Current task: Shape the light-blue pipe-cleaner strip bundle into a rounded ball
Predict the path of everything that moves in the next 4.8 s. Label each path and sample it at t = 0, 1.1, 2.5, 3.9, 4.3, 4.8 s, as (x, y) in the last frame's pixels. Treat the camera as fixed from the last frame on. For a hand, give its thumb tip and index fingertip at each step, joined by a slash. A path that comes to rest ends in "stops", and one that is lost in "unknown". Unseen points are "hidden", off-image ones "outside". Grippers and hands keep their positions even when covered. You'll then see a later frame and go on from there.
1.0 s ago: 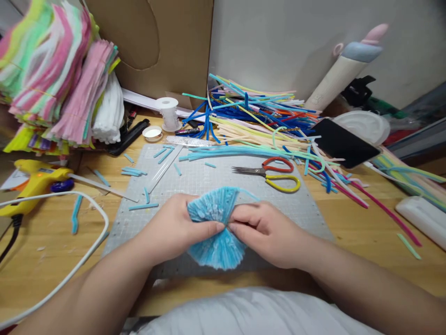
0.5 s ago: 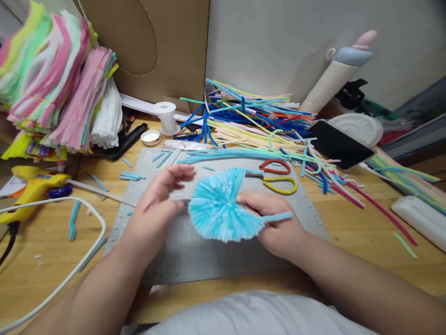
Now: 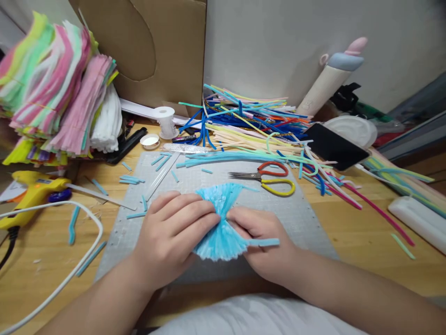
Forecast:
light-blue pipe-cleaner bundle: (220, 223) (217, 263) (222, 207) (228, 254) (230, 247) (234, 258)
left hand: (208, 236)/(220, 218) (223, 249)/(226, 249) (191, 198)/(200, 181) (223, 227)/(241, 225) (219, 243)/(237, 236) (220, 250)/(240, 235)
right hand: (230, 225)/(237, 242) (237, 250)/(245, 274) (231, 209)/(236, 224) (236, 244)/(225, 241) (231, 233)/(237, 245) (229, 243)/(231, 241)

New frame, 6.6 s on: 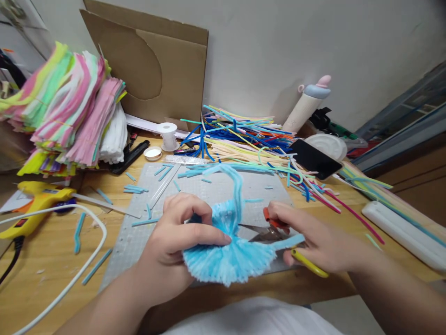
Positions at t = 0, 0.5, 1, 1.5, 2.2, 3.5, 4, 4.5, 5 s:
light-blue pipe-cleaner bundle: (227, 246) (235, 256) (236, 258) (235, 257) (231, 248) (210, 201) (214, 209) (216, 212) (215, 214)
red and yellow handled scissors: (280, 238) (280, 245) (270, 248) (267, 247) (266, 241) (257, 189) stops
curved light-blue pipe-cleaner offcut: hidden hidden hidden hidden (249, 210) (220, 238) stops
left hand: (224, 253)/(232, 246) (224, 255)/(237, 254) (227, 256)/(237, 256) (222, 247)/(229, 254) (223, 240)/(226, 245) (221, 213)/(218, 196) (216, 205)/(222, 197) (223, 215)/(225, 203) (224, 221)/(224, 212)
right hand: (278, 253)/(273, 231) (279, 265)/(272, 238) (268, 270)/(260, 240) (261, 273)/(253, 244) (256, 257)/(262, 244) (221, 216)/(224, 212) (220, 211)/(221, 216) (218, 217)/(225, 221) (221, 217)/(224, 221)

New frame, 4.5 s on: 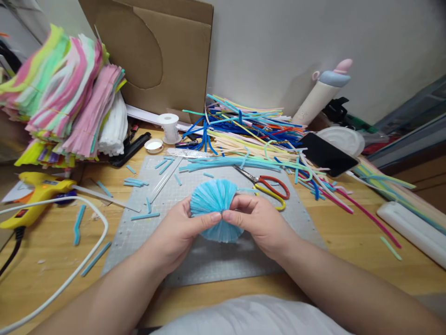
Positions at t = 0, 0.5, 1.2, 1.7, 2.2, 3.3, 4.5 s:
light-blue pipe-cleaner bundle: (217, 209) (217, 211) (217, 212) (214, 195) (222, 234) (214, 217) (215, 238)
left hand: (225, 212)/(227, 199) (226, 219)/(226, 208) (224, 217)/(228, 207) (203, 191)/(212, 176) (217, 222)/(224, 205) (217, 206)/(215, 203) (222, 210)/(215, 219)
right hand: (220, 215)/(227, 219) (222, 215)/(226, 218) (222, 213)/(218, 217) (241, 185)/(231, 185) (240, 204)/(225, 227) (213, 234)/(209, 227) (226, 209)/(231, 219)

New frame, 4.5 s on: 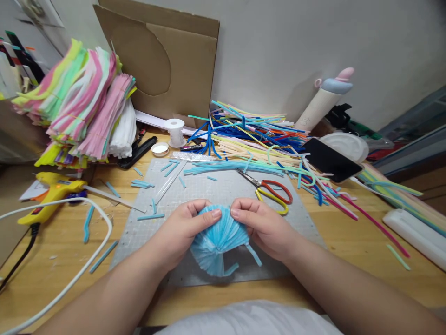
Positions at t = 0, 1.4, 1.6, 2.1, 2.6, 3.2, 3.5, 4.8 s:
light-blue pipe-cleaner bundle: (219, 238) (221, 228) (221, 227) (223, 238) (223, 221) (221, 205) (218, 205) (196, 176)
curved light-blue pipe-cleaner offcut: (223, 238) (223, 238) (223, 238) (223, 238) (223, 238) (223, 238) (223, 238) (225, 217)
left hand: (226, 211)/(219, 220) (226, 209)/(220, 211) (223, 206)/(216, 210) (228, 214)/(222, 212) (218, 202)/(216, 200) (215, 198)/(222, 208) (209, 192)/(214, 204) (197, 187)/(193, 188)
right hand: (230, 211)/(234, 221) (228, 210)/(230, 220) (232, 207)/(232, 217) (230, 209)/(232, 220) (235, 197)/(232, 206) (236, 202)/(228, 200) (235, 201)/(229, 195) (238, 206)/(233, 208)

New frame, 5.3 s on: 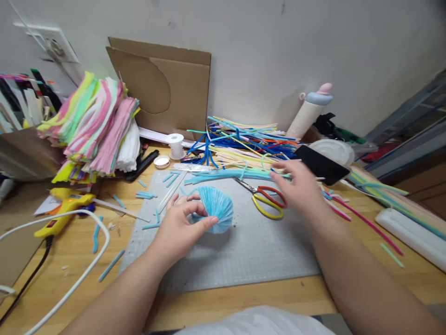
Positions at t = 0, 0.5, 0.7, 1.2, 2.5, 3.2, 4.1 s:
light-blue pipe-cleaner bundle: (213, 208) (223, 209) (221, 210) (223, 216) (229, 246) (215, 233) (230, 240)
left hand: (218, 218)/(208, 223) (220, 217)/(215, 212) (226, 220)/(220, 223) (228, 220)/(221, 228) (220, 228)/(213, 241) (199, 219)/(201, 234) (219, 229)/(214, 226)
right hand: (269, 180)/(269, 174) (227, 210)/(223, 207) (224, 217)/(218, 212) (221, 219)/(213, 216) (234, 247)/(238, 263) (217, 243)/(223, 250) (239, 222)/(236, 211)

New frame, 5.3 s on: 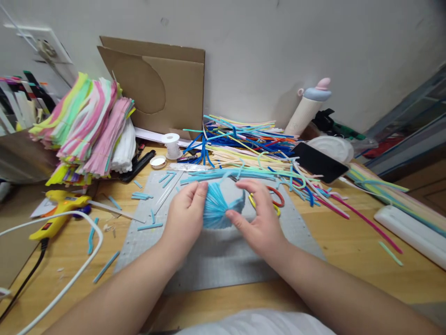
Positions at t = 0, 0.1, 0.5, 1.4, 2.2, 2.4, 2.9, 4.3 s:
light-blue pipe-cleaner bundle: (220, 206) (218, 202) (218, 217) (208, 227) (209, 226) (212, 219) (208, 223) (212, 220)
left hand: (208, 183)/(210, 199) (203, 181)/(209, 195) (211, 199)/(208, 218) (189, 190)/(202, 221) (191, 190)/(206, 213) (194, 192)/(204, 217) (190, 191)/(193, 217) (196, 190)/(195, 216)
right hand: (229, 209)/(236, 191) (233, 205)/(241, 183) (219, 222)/(223, 225) (209, 238)/(212, 239) (217, 222)/(217, 226) (212, 223)/(217, 224) (206, 239)/(214, 241) (205, 236)/(202, 230)

